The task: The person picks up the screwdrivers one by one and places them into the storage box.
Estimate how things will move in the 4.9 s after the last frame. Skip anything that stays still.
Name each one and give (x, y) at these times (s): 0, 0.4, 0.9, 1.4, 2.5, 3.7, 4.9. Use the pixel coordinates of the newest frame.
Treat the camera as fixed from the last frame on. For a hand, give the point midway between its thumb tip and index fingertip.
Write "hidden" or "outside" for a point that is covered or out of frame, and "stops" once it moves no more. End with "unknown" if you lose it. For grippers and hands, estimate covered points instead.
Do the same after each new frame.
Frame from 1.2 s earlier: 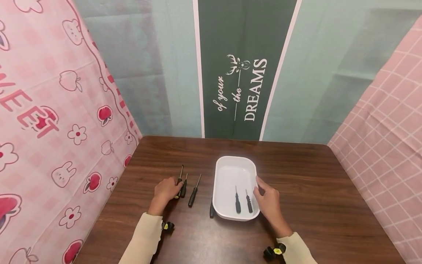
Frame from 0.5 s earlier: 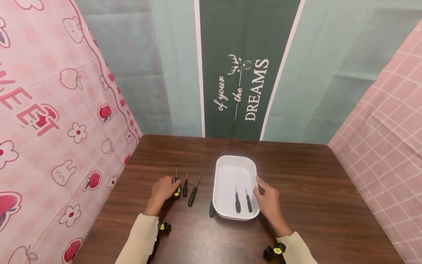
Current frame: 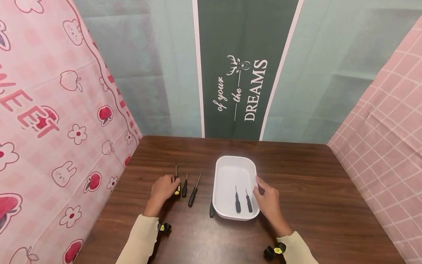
black and yellow screwdriver: (177, 181) (179, 180) (182, 178) (185, 178) (190, 178) (201, 178) (213, 179)
left hand: (178, 185) (180, 183) (183, 183) (186, 182) (192, 183) (203, 183) (215, 184)

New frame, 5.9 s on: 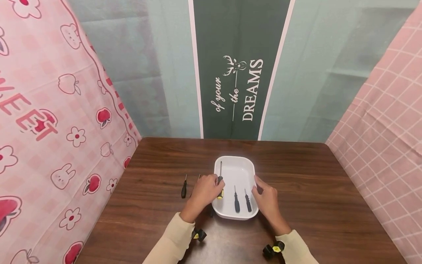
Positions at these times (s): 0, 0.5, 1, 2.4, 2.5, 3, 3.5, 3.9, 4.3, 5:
black and yellow screwdriver: (220, 181) (224, 182) (228, 183) (233, 188) (234, 188) (233, 190) (235, 192) stops
left hand: (223, 186) (227, 187) (231, 188) (237, 194) (237, 194) (237, 195) (238, 197) stops

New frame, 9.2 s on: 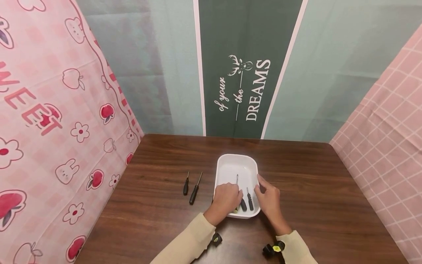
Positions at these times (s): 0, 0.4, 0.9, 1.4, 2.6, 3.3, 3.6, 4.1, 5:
left hand: (242, 196) (243, 194) (245, 191) (244, 188) (233, 187) (228, 190) (225, 190) (217, 189) (210, 187)

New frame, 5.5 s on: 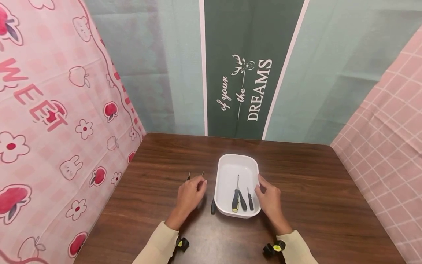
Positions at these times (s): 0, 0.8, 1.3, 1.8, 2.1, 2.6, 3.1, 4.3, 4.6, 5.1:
left hand: (208, 185) (197, 186) (192, 187) (189, 189) (188, 191) stops

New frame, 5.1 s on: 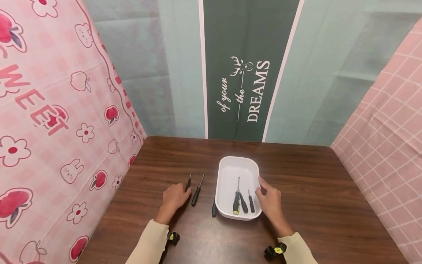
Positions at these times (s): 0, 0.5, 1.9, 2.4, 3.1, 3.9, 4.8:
short black screwdriver: (189, 184) (186, 184) (190, 175) (193, 173) (196, 174) (202, 175) (206, 179)
left hand: (190, 195) (187, 193) (191, 186) (194, 185) (198, 185) (204, 187) (208, 192)

